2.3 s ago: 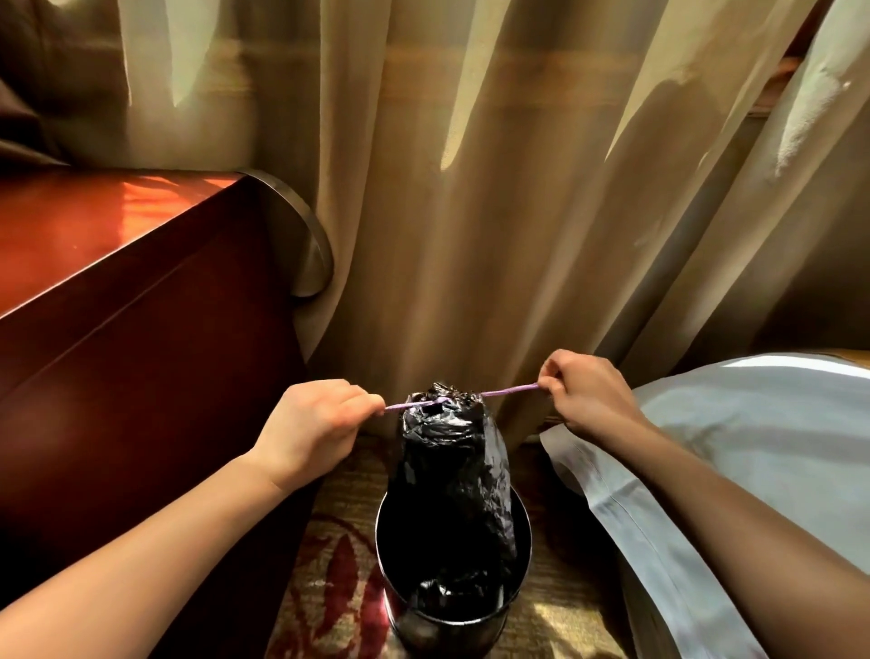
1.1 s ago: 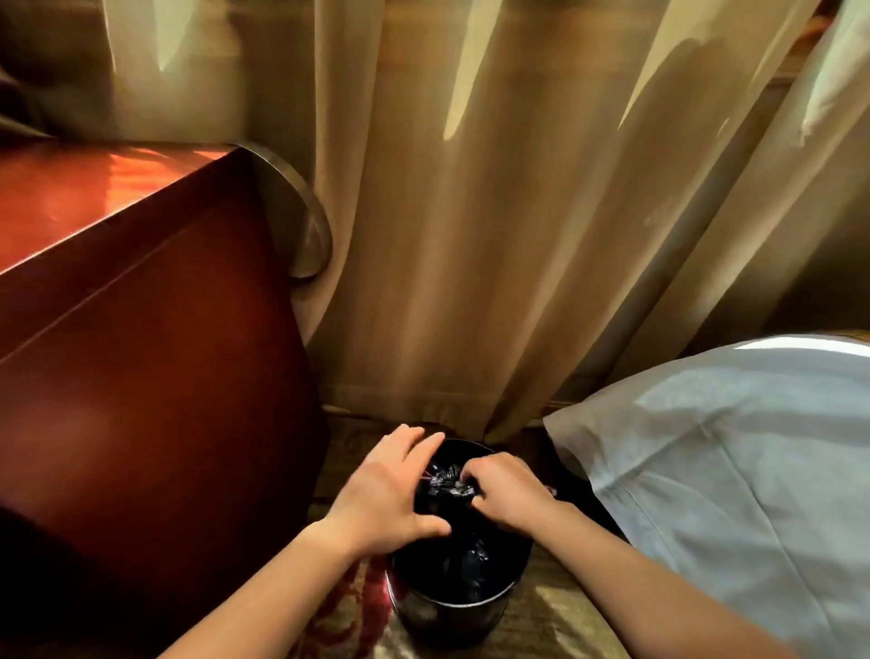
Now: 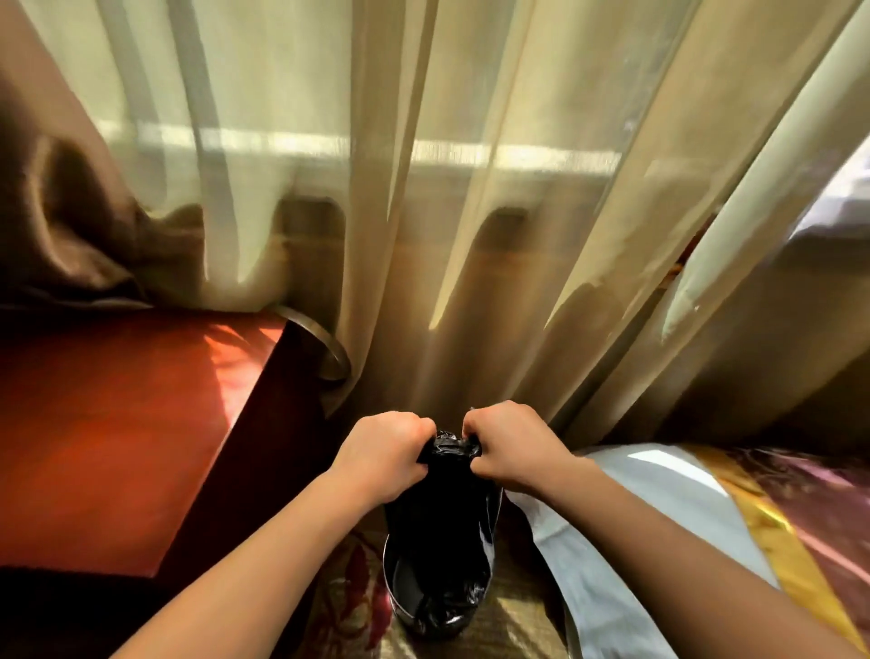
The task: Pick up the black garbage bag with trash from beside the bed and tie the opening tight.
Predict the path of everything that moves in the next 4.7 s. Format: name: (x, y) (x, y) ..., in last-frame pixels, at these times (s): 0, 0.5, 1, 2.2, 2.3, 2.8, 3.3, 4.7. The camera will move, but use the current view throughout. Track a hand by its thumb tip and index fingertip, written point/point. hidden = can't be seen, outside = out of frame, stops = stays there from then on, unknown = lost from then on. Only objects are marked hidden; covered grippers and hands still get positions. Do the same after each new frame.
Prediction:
black garbage bag with purple drawstring, filled with trash: (443, 527) (426, 493) hidden hidden hidden hidden hidden hidden
left hand: (425, 455)/(423, 441) (343, 317)/(356, 296) unknown
right hand: (476, 448)/(467, 435) (462, 269)/(441, 266) unknown

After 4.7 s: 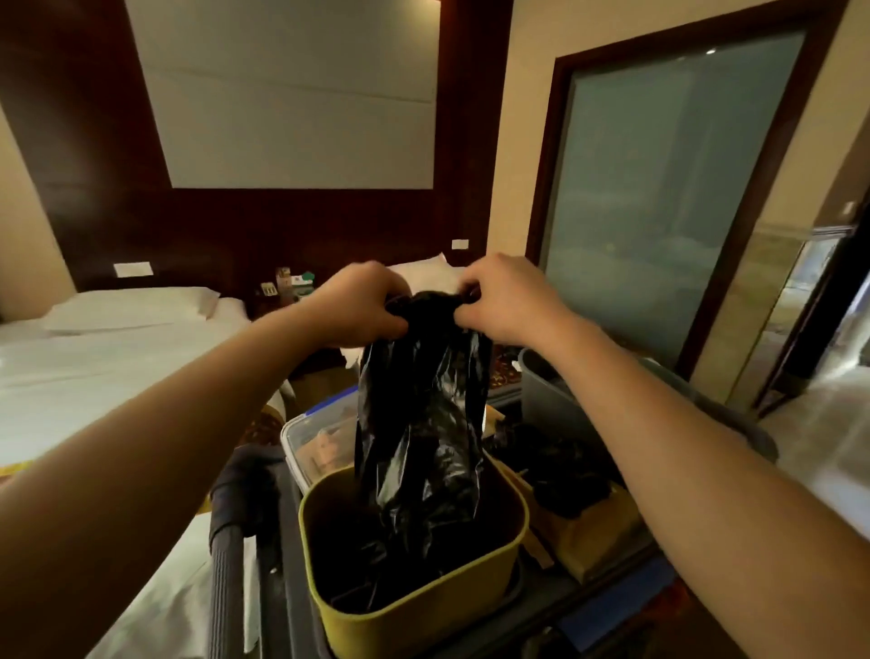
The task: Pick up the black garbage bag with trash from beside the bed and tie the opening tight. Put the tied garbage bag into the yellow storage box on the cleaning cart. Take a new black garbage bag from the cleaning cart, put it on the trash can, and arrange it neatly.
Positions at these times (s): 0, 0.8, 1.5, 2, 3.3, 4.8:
black garbage bag with purple drawstring, filled with trash: (423, 414) (404, 537) (400, 531) (407, 541) (439, 531) hidden
new empty black garbage bag: hidden hidden hidden hidden (493, 433) outside
left hand: (403, 321)/(409, 319) (393, 521)/(401, 494) (408, 556)/(411, 481) (403, 580)/(412, 509) (409, 531)/(358, 483) unknown
right hand: (455, 313)/(455, 308) (428, 502)/(416, 470) (410, 543)/(412, 468) (422, 542)/(425, 500) (493, 425)/(492, 404) outside

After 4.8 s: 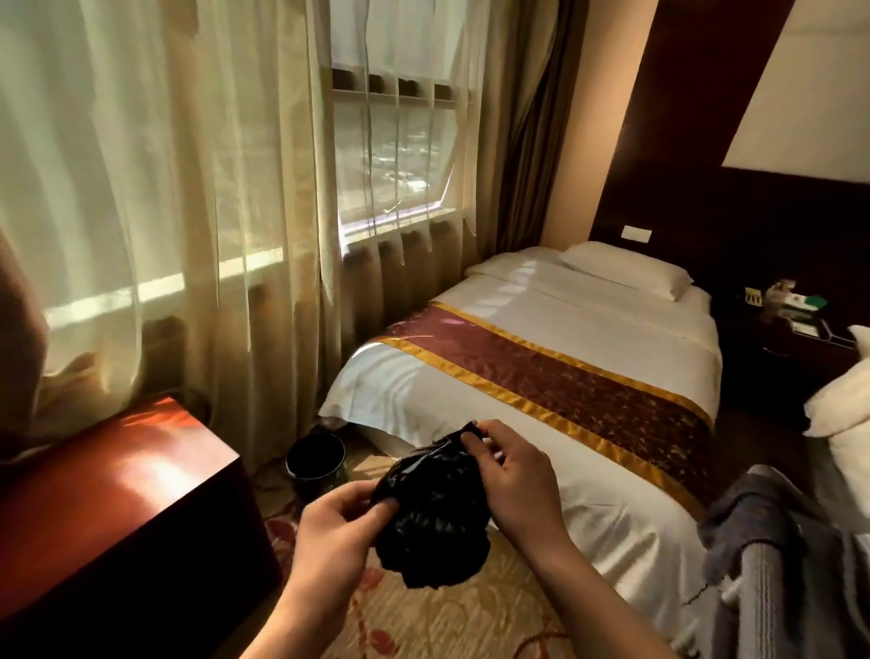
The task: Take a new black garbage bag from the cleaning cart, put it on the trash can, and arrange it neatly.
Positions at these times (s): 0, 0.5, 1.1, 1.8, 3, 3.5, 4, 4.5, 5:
new empty black garbage bag: (435, 510) (396, 437) (376, 373) (330, 325) (322, 325) (324, 324) (330, 346) (311, 367) (303, 418)
left hand: (400, 505)/(403, 495) (373, 409)/(377, 409) (346, 342)/(344, 351) (265, 307)/(270, 308) (261, 330)/(259, 321) (283, 328)/(282, 326) (282, 360)/(277, 362) (287, 389)/(273, 384) (281, 446)/(267, 435)
right hand: (464, 431)/(460, 437) (397, 412)/(396, 401) (393, 335)/(388, 336) (388, 302)/(380, 299) (371, 305)/(367, 301) (340, 325)/(342, 321) (351, 327)/(352, 326) (334, 348)/(330, 345) (323, 400)/(318, 396)

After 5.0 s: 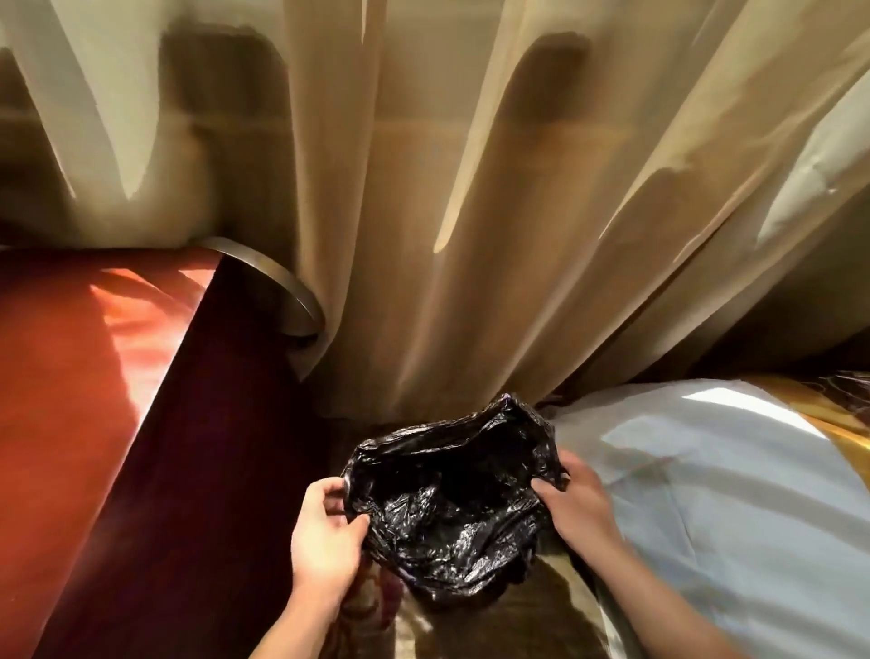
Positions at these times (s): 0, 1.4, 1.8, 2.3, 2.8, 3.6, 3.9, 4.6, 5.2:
new empty black garbage bag: (453, 500) (459, 516) (465, 539) (469, 547) (471, 554) (461, 547) (444, 535) (454, 538) (455, 536)
left hand: (366, 525)/(350, 486) (383, 557)/(388, 524) (440, 606)/(408, 515) (425, 596)/(404, 510) (432, 554)/(394, 500) (427, 500)/(411, 469) (381, 498)/(386, 483) (441, 530)/(414, 488) (426, 526)/(407, 485)
right hand: (531, 484)/(529, 464) (440, 553)/(434, 541) (463, 630)/(470, 622) (508, 574)/(503, 569) (511, 523)/(518, 525) (494, 498)/(506, 510) (468, 472)/(474, 476) (485, 589)/(497, 504) (509, 576)/(515, 555)

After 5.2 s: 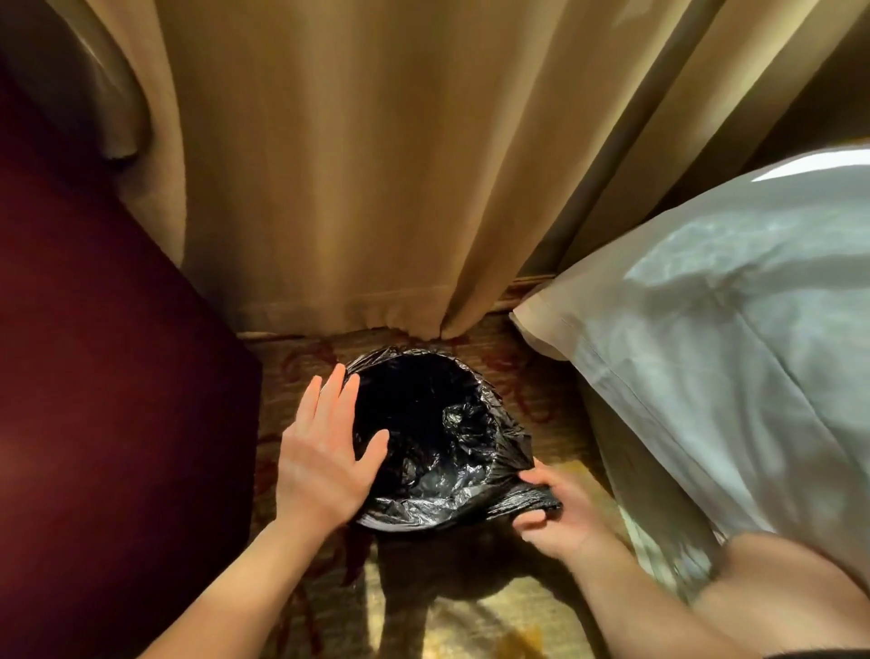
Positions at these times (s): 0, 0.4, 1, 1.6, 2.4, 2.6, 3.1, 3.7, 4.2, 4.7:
right hand: (512, 486)/(517, 457) (507, 470)/(512, 450) (527, 464)/(535, 453) (513, 452)/(524, 441) (520, 437)/(516, 434) (518, 434)/(520, 444) (506, 451)/(506, 447) (508, 447)/(506, 444) (494, 432)/(511, 429) (487, 436)/(475, 447)

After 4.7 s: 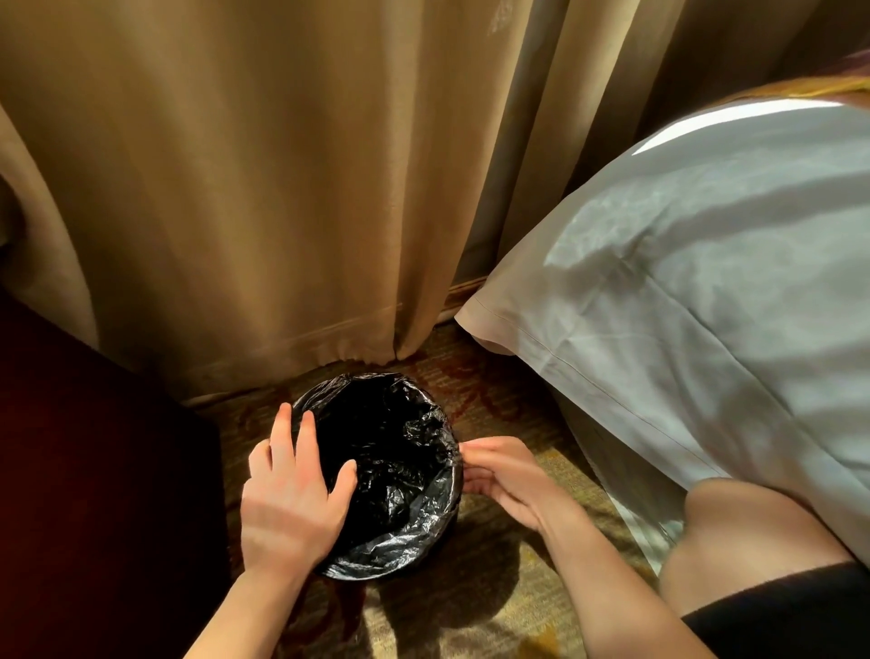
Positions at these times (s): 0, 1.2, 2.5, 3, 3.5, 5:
left hand: (349, 462)/(304, 425) (389, 480)/(371, 448) (354, 496)/(296, 436) (341, 458)/(290, 412) (340, 452)/(294, 413) unknown
right hand: (452, 449)/(443, 462) (486, 419)/(480, 422) (417, 438)/(459, 375) (382, 438)/(381, 356) (368, 411)/(372, 345) unknown

